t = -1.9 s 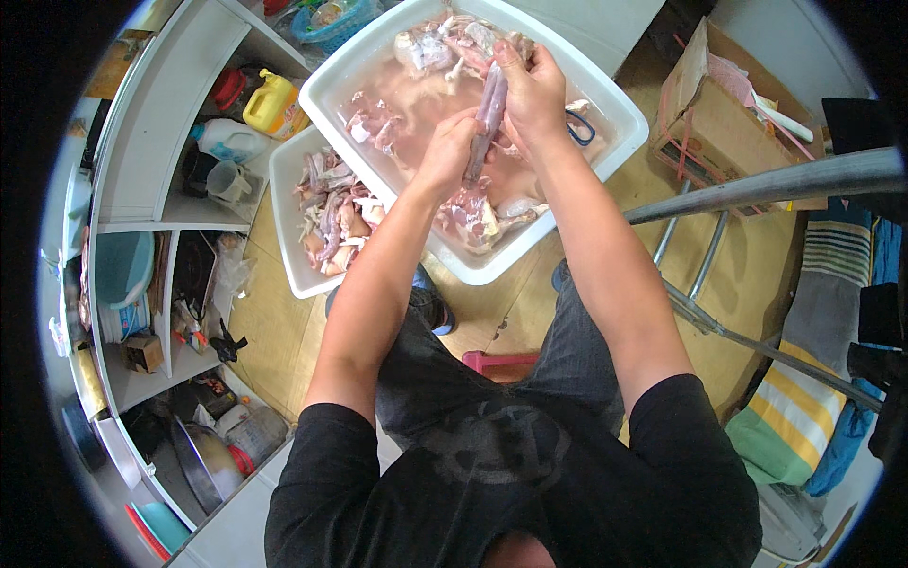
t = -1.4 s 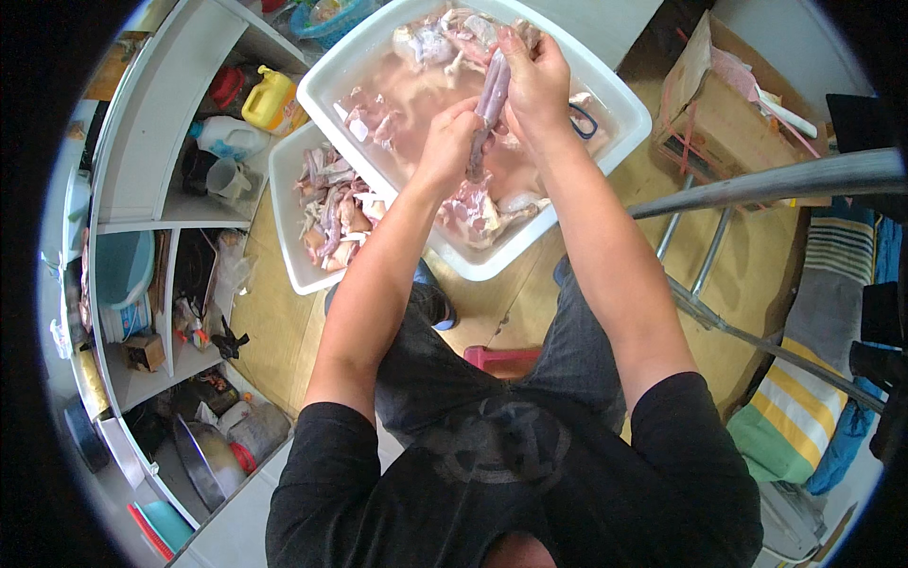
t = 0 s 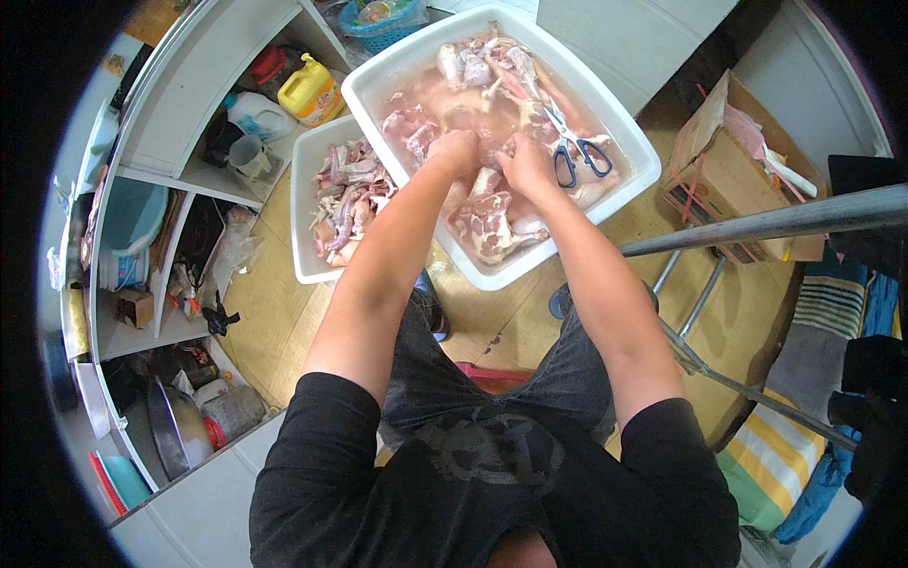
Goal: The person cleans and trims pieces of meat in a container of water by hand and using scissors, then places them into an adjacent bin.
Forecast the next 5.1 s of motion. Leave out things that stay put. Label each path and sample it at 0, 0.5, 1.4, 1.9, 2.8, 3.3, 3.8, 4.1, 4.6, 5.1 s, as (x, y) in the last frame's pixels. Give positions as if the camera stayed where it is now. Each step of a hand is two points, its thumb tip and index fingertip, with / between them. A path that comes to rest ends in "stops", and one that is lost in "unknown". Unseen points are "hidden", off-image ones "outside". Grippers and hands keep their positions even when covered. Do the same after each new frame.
long raw poultry neck: (491, 153) (508, 114) (523, 114) (527, 117) (528, 111) (538, 117) (542, 116) (544, 116) (527, 119) (531, 122)
left hand: (468, 162)/(468, 155) (491, 127)/(502, 133) (500, 144)/(520, 126) (502, 135)/(520, 124) (505, 138)/(523, 119) (508, 158)/(531, 128) (504, 149)/(521, 129) (508, 149)/(508, 133) (488, 131)/(485, 128) (497, 138)/(503, 133)
right hand: (496, 152)/(512, 144) (524, 80)/(535, 86) (542, 69)/(529, 86) (550, 66)/(537, 80) (540, 69)/(533, 85) (570, 68)/(554, 81) (578, 70)/(562, 80) (576, 80)/(561, 89) (543, 85)/(534, 88) (550, 81)/(542, 85)

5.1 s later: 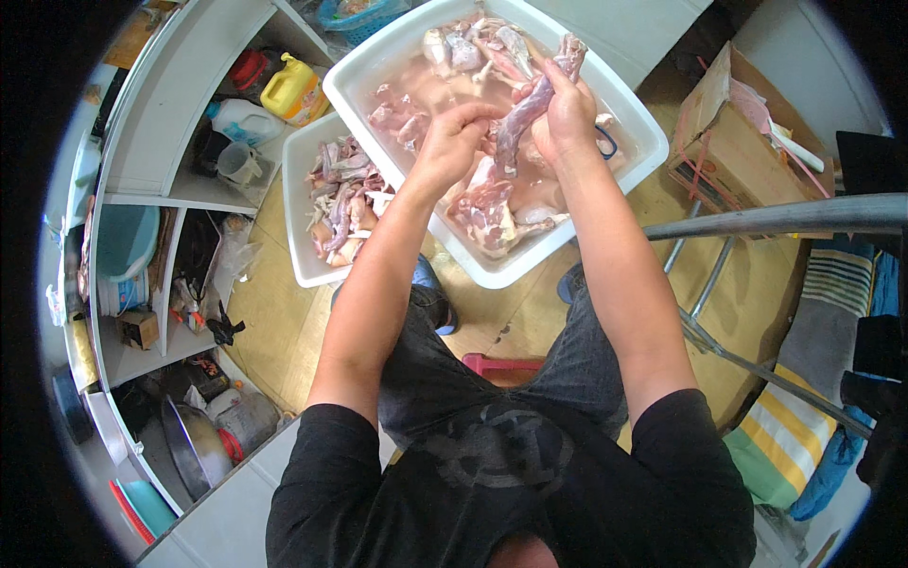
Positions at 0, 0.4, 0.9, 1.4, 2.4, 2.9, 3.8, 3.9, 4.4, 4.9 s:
long raw poultry neck: (532, 105) (535, 102) (527, 101) (539, 107) (542, 104) (552, 97) (548, 99) (540, 104) (550, 84) (480, 109)
left hand: (496, 124)/(501, 118) (501, 124)/(492, 125) (489, 102)/(486, 110) (494, 124)/(499, 108) (489, 117)/(482, 114) (493, 115)/(495, 100) (495, 107)/(489, 106) (482, 102)/(477, 103) (521, 138)/(505, 122) (471, 125)/(462, 125)
right hand: (550, 61)/(541, 65) (550, 64)/(543, 68) (538, 57)/(535, 58) (564, 63)/(556, 70) (563, 64)/(556, 69) (583, 62)/(572, 71) (556, 66)/(547, 80) (565, 65)/(552, 77) (575, 50)/(545, 55) (474, 100)/(479, 117)

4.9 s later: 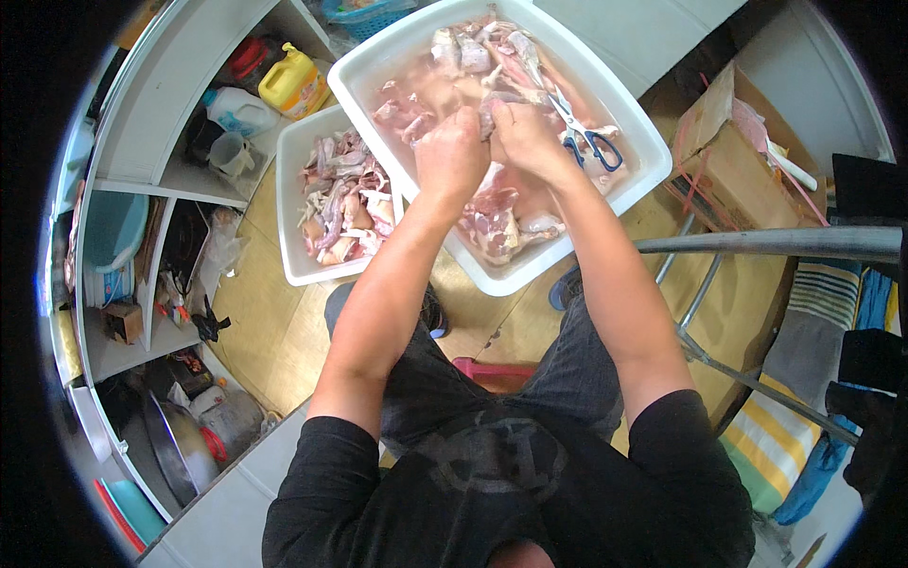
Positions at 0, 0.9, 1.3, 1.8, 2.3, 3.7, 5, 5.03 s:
long raw poultry neck: (490, 114) (472, 124) (471, 124) (481, 120) (469, 125) (474, 113) (486, 114) (485, 116)
left hand: (480, 129)/(471, 129) (485, 143)/(484, 132) (487, 141)/(486, 129) (478, 142)/(480, 134) (479, 142)/(480, 126) (463, 116)/(452, 105) (459, 109)/(453, 102) (458, 109)/(452, 102)
right hand: (485, 104)/(487, 122) (485, 115)/(479, 98) (499, 108)/(499, 105) (509, 107)/(517, 118) (490, 113)/(480, 100) (482, 128)/(474, 100) (487, 128)/(478, 92) (487, 128)/(478, 92)

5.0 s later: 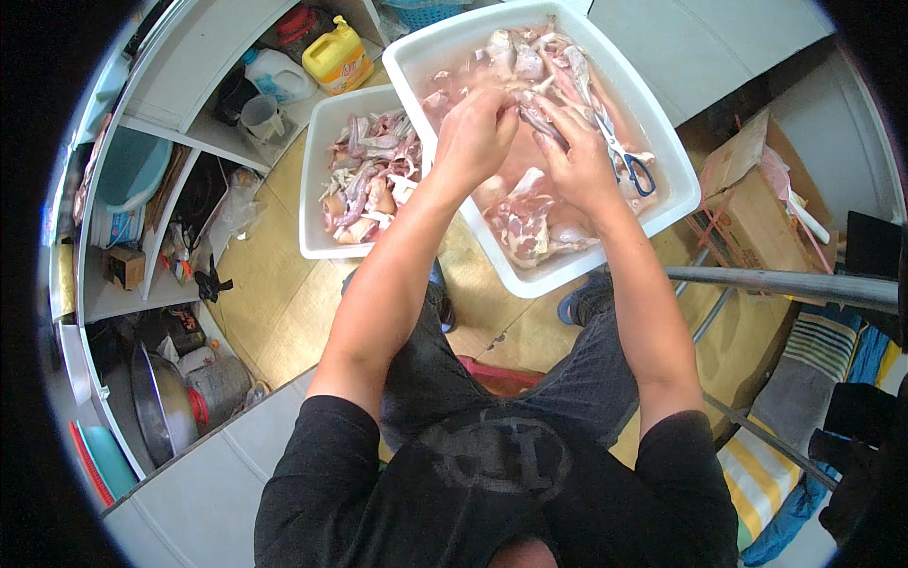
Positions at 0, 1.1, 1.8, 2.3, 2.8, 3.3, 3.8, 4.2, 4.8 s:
long raw poultry neck: (539, 122) (559, 149) (551, 154) (555, 142) (566, 143) (562, 150) (568, 147) (569, 152) (549, 126)
left hand: (513, 110)/(508, 103) (534, 102)/(524, 95) (542, 108)/(536, 99) (523, 91)/(521, 83) (545, 105)/(541, 97) (530, 94)/(521, 92) (550, 116)/(548, 112) (562, 144)/(563, 137) (552, 150)/(545, 102)
right hand: (540, 134)/(537, 98) (564, 112)/(543, 105) (552, 100)/(542, 107) (569, 99)/(556, 78) (580, 100)/(557, 101) (567, 103)/(552, 106) (579, 106)/(570, 79) (578, 100)/(570, 100) (555, 107)/(557, 95)

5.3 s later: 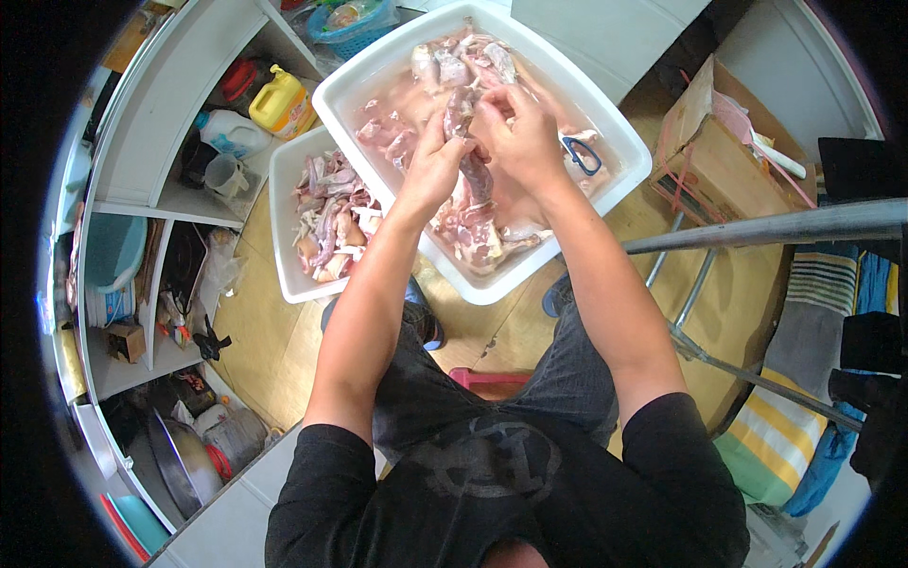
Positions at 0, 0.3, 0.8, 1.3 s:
long raw poultry neck: (465, 142) (466, 144) (452, 149) (442, 151)
left hand: (470, 142)/(471, 108) (472, 137)/(476, 108) (445, 106)/(464, 114) (429, 102)/(450, 117)

